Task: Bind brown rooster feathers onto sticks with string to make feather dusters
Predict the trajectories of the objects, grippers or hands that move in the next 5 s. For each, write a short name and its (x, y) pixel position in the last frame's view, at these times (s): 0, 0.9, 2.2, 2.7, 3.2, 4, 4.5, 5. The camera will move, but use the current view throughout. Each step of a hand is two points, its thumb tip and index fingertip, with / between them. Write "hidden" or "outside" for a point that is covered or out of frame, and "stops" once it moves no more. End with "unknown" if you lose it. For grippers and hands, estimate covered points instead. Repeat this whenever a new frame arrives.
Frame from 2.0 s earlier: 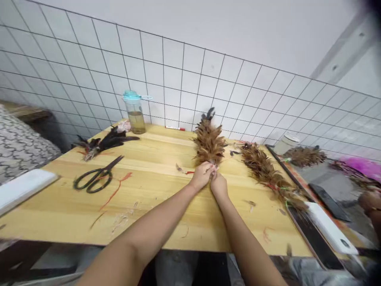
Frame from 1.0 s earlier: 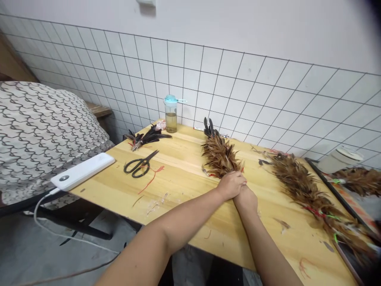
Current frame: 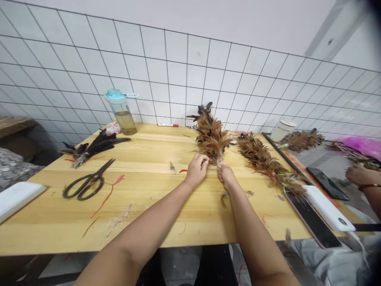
brown feather duster with black tip: (192, 143) (205, 133) (210, 136) (207, 135) (202, 137) (194, 139) (195, 139) (197, 145)
black scissors: (90, 180) (90, 180) (90, 180) (90, 180) (90, 180) (90, 180) (99, 171) (95, 177)
left hand: (207, 161)/(210, 162) (213, 168)/(211, 167) (208, 164)/(207, 167) (209, 162)/(207, 165) (208, 163)/(209, 165) (183, 161)/(184, 163) (101, 179)/(102, 173) (97, 181)/(93, 177)

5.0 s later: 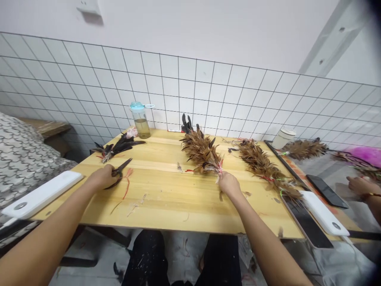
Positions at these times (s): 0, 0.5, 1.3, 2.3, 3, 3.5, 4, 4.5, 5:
brown feather duster with black tip: (201, 149) (198, 148) (208, 158) (207, 161) (212, 169) (212, 166) (234, 149) (220, 157) (223, 152)
black scissors: (117, 172) (207, 185) (188, 156) (218, 184) (200, 164) (215, 172) (200, 165) (178, 141) (208, 162)
long red string: (127, 186) (195, 215) (186, 209) stops
left hand: (118, 175)/(115, 172) (200, 189)/(207, 180) (186, 162)/(186, 161) (209, 183)/(209, 179) (197, 169)/(195, 168) (211, 178)/(217, 169) (195, 170)/(204, 158) (179, 145)/(183, 133) (203, 169)/(212, 159)
right hand: (220, 174)/(220, 178) (222, 174)/(221, 178) (234, 185)/(235, 190) (243, 189)/(243, 193) (247, 189)/(246, 193) (248, 189)/(248, 194) (247, 181)/(249, 191) (236, 198)/(247, 207) (237, 207)/(246, 217)

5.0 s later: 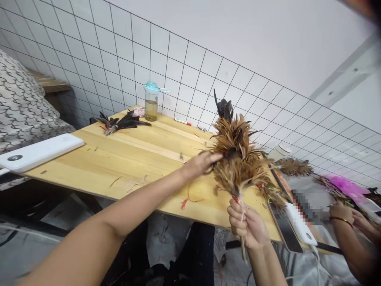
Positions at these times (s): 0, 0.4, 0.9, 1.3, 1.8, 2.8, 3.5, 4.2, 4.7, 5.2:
brown feather duster with black tip: (235, 153) (244, 155) (263, 159) (249, 159) (240, 157) (241, 155) (224, 143) (211, 138) (200, 138) (196, 139)
black scissors: (218, 158) (220, 186) (205, 176) (205, 140) (208, 152) (174, 156) stops
long red string: (188, 197) (188, 197) (188, 197) (188, 197) (188, 197) (185, 202) (197, 163) (197, 162) (197, 167) (203, 170)
left hand: (210, 163)/(220, 156) (213, 189)/(226, 185) (202, 178)/(215, 172) (201, 145)/(213, 136) (202, 159)/(211, 152) (189, 200)/(194, 198) (197, 160)/(195, 161) (195, 163)/(196, 162) (201, 167)/(196, 169) (203, 168)/(199, 169)
right hand: (239, 203)/(243, 213) (243, 205)/(249, 215) (254, 214)/(261, 227) (242, 207)/(246, 222) (236, 205)/(238, 220) (234, 186)/(241, 193) (219, 171)/(223, 181) (206, 164)/(210, 174) unknown

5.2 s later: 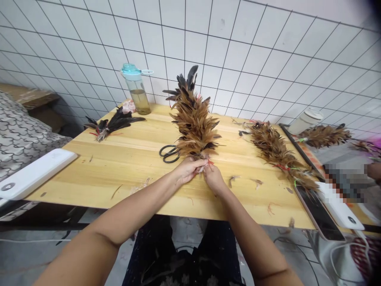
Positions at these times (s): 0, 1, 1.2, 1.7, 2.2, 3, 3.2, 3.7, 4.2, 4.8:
brown feather duster with black tip: (195, 127) (196, 135) (198, 138) (207, 144) (211, 143) (218, 148) (218, 148) (220, 147) stops
long red string: (210, 164) (208, 169) (208, 166) (204, 174) (201, 177) (203, 176) (204, 177) (208, 178) (214, 175) (218, 181)
left hand: (210, 162)/(206, 162) (213, 163)/(212, 158) (214, 165)/(213, 161) (212, 173)/(214, 167) unknown
right hand: (203, 163)/(201, 170) (211, 164)/(209, 170) (214, 163)/(213, 171) (208, 171)/(204, 174) (209, 174)/(201, 177) (213, 176)/(204, 178) (213, 176)/(203, 177) (214, 177)/(206, 178) (218, 179)/(212, 171) (229, 169)/(227, 172)

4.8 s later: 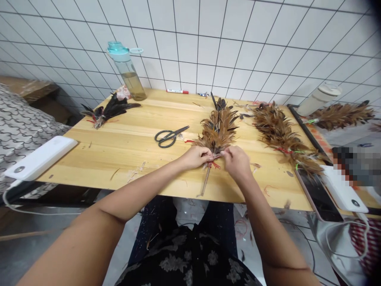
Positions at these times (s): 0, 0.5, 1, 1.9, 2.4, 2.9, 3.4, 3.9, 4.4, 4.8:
long red string: (212, 164) (214, 164) (214, 164) (215, 160) (215, 160) (215, 160) (217, 160) stops
right hand: (225, 152)/(224, 156) (251, 161)/(255, 160) (217, 168)/(220, 164) (217, 158)/(214, 160) (217, 154)/(217, 156) (216, 157)/(215, 155) (217, 156)/(215, 155) (218, 155)/(218, 156) (219, 156)/(215, 157) (222, 154)/(218, 156)

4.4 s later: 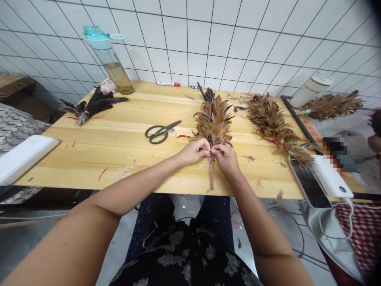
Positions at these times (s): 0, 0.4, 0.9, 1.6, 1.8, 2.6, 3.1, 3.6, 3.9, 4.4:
right hand: (213, 150)/(209, 151) (216, 148)/(212, 150) (214, 148)/(212, 150) (210, 151)/(210, 152) (211, 152)/(210, 153) (211, 151)/(210, 152) (214, 148)/(210, 145) (213, 149)/(211, 151) (216, 149)/(215, 151) (222, 148)/(221, 149)

